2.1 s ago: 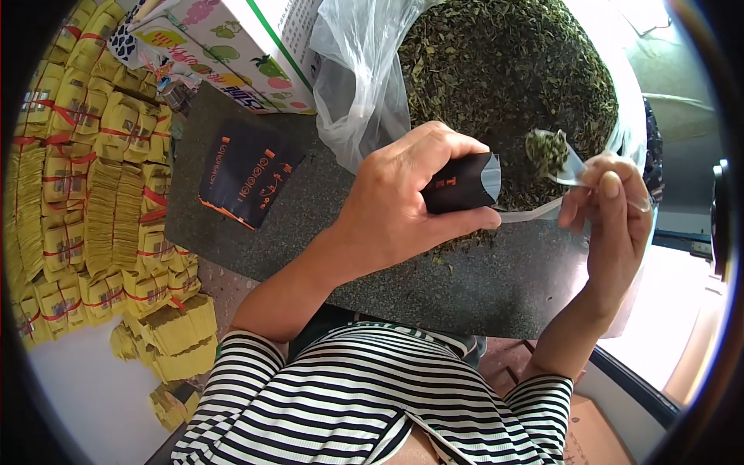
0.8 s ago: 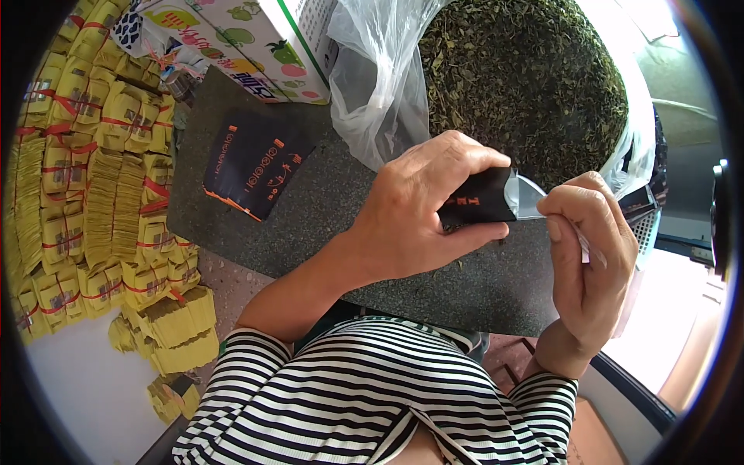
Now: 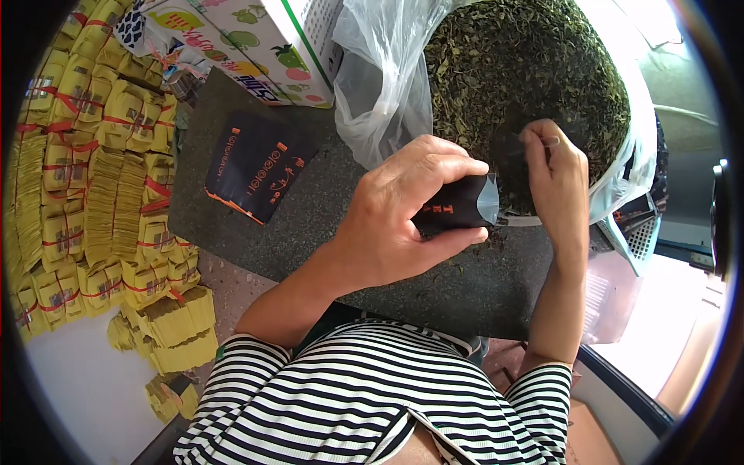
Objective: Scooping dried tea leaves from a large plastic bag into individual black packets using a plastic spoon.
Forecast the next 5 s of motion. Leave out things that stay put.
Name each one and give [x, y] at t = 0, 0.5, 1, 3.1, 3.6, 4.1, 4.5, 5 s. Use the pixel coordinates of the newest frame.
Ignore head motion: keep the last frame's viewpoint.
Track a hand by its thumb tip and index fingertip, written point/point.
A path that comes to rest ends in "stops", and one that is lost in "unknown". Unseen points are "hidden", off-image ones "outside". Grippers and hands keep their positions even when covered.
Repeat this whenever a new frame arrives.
clear plastic spoon: [529, 139] [547, 133] [565, 182] hidden hidden hidden hidden hidden
black tea packet with orange print: [457, 203] [458, 191] [482, 186] [659, 260] [643, 225] [629, 215] hidden hidden
left hand: [478, 231]/[487, 170] [479, 218]/[483, 156] [502, 213]/[509, 152] [466, 322]/[495, 220] [437, 317]/[455, 259] [433, 318]/[448, 270] [442, 317]/[463, 292] [292, 188]/[274, 160]
right hand: [535, 132]/[533, 137] [571, 121]/[554, 126] [589, 162]/[568, 171] [676, 281]/[679, 267] [659, 235]/[656, 228] [645, 224]/[647, 217] [684, 282]/[678, 270] [637, 264]/[629, 246]

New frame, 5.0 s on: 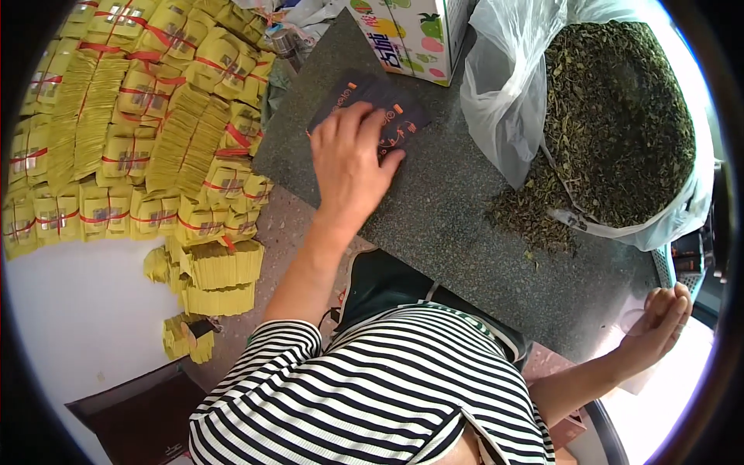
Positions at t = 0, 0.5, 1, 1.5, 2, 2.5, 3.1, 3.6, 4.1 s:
clear plastic spoon: hidden hidden hidden [549, 293] [551, 301] [562, 305] [560, 302] [543, 312] [515, 297]
black tea packet with orange print: hidden hidden [362, 121] [535, 261] [507, 264] [495, 268] [540, 292] [553, 271] [480, 234]
black tea packet with orange print: hidden hidden [368, 118] [545, 257] [514, 260] [501, 262] [545, 281] [544, 259] [436, 178]
left hand: [396, 150]/[388, 119] [383, 137]/[374, 118] [347, 110]/[347, 109] [522, 267]/[540, 248] [527, 291]/[513, 272] [509, 281]/[516, 264] [512, 304]/[526, 282] [511, 277]/[511, 271] [420, 172]/[410, 164]
right hand: [681, 302]/[678, 283] [673, 310]/[669, 291] [642, 307]/[640, 289] [511, 274]/[516, 258] [499, 292]/[517, 285] [505, 296]/[524, 261] [523, 302]/[515, 295] [525, 299]/[514, 284] [498, 263]/[491, 265]

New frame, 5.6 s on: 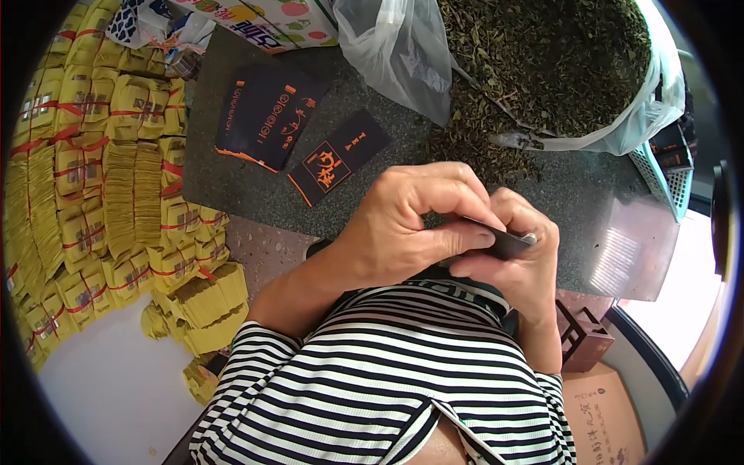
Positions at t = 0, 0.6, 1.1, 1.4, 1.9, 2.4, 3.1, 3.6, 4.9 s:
clear plastic spoon: [525, 241] [495, 271] [551, 244] [569, 236] [589, 237] [577, 270] [550, 265] [503, 223] [540, 201]
black tea packet with orange print: [494, 238] [488, 215] [476, 248] [479, 199] [480, 227] [465, 228] [481, 232] [452, 192] [473, 184]
left hand: [486, 249]/[494, 227] [503, 239]/[491, 205] [498, 230]/[499, 211] [486, 212]/[487, 194] [482, 221]/[476, 210] [478, 231]/[468, 215] [474, 235]/[485, 219] [483, 218]/[493, 179] [467, 220]/[499, 126]
right hand: [449, 262]/[471, 229] [475, 246]/[471, 227] [627, 209]/[572, 207] [631, 216]/[585, 222] [636, 244]/[604, 233] [642, 292]/[601, 273] [591, 257]/[574, 262] [491, 220]/[503, 223] [536, 185]/[529, 174]

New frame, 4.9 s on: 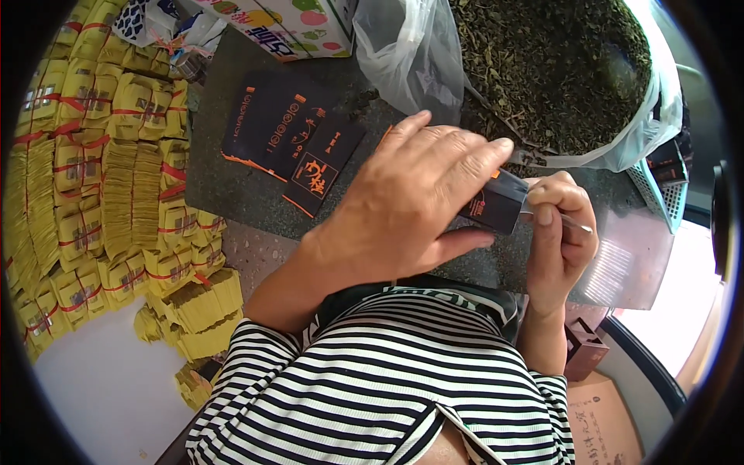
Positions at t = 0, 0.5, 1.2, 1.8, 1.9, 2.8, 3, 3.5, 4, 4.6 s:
clear plastic spoon: [544, 216] [551, 217] [558, 232] [616, 142] [614, 120] [596, 70] [618, 78] [614, 93] [610, 90] [616, 74]
black tea packet with orange print: [482, 200] [480, 217] [477, 213] [471, 184] [470, 180] [498, 123] [514, 106] [530, 83] [537, 90] [523, 92]
left hand: [473, 233]/[508, 146] [485, 255]/[493, 173] [486, 247]/[487, 182] [487, 212]/[481, 150] [486, 208]/[477, 147] [513, 149]/[495, 90] [524, 126]/[507, 71] [537, 104]/[520, 50] [555, 122]/[525, 66] [548, 128]/[517, 68]
right hand: [540, 201]/[534, 191] [552, 202]/[541, 209] [551, 231]/[558, 221] [636, 143]/[631, 141] [628, 116]/[626, 119] [607, 54]/[595, 60] [635, 61]/[619, 64] [622, 67]/[615, 85] [602, 86]/[605, 86] [628, 73]/[621, 72]

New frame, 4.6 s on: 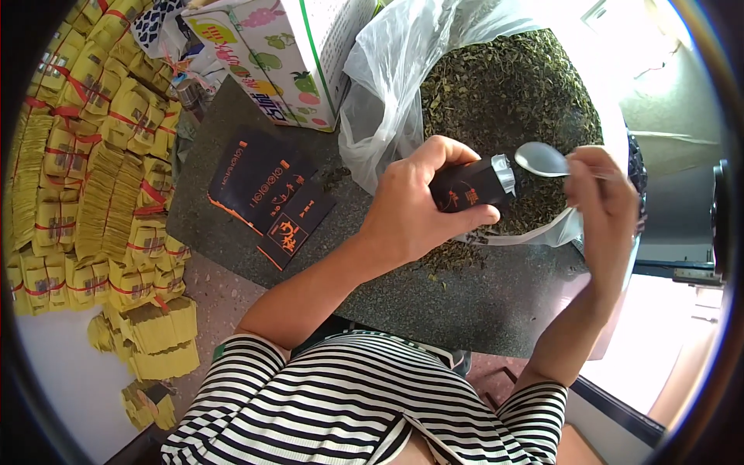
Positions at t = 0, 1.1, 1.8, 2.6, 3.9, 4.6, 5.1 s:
clear plastic spoon: [558, 165] [561, 178] [537, 195] [578, 233] hidden hidden hidden
black tea packet with orange print: [470, 185] [466, 186] [481, 195] [478, 235] [612, 234] hidden hidden
left hand: [487, 215]/[468, 164] [471, 206]/[460, 156] [495, 227]/[479, 166] [489, 288]/[501, 211] [429, 321]/[445, 287] [396, 301]/[413, 272] [302, 233]/[281, 202]
right hand: [569, 164]/[563, 162] [580, 165]/[564, 170] [540, 198]/[542, 189] [631, 272]/[619, 238] [628, 245]/[625, 241] [638, 259]/[637, 251] [588, 274]/[585, 263]

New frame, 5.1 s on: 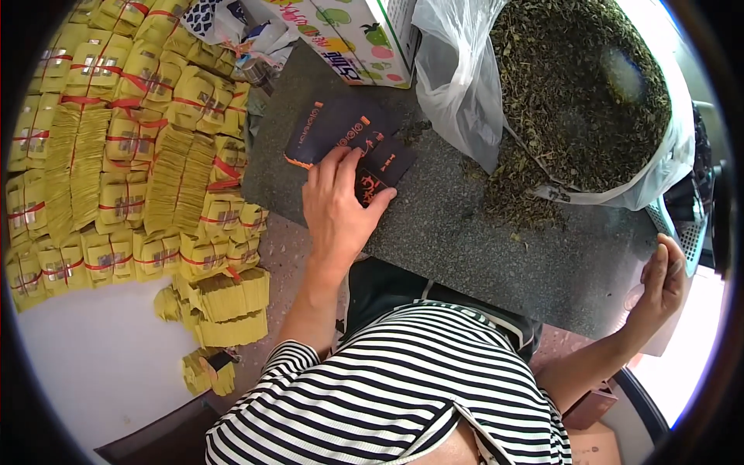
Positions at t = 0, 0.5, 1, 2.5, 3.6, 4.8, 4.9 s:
clear plastic spoon: hidden [654, 283] hidden [582, 274] [618, 290] [595, 264] [593, 262]
black tea packet with orange print: [379, 174] [388, 173] [518, 249] [547, 251] [543, 250] [539, 244] [537, 240]
left hand: [383, 189]/[362, 157] [390, 185]/[378, 162] [488, 218]/[482, 195] [556, 268]/[540, 255] [529, 245]/[524, 239] [530, 288]/[559, 206] [528, 283]/[556, 204]
right hand: [662, 249]/[661, 237] [637, 261]/[636, 251] [516, 252]/[514, 239] [546, 269]/[553, 254] [676, 300]/[636, 286] [584, 256]/[588, 251] [578, 254]/[586, 249]

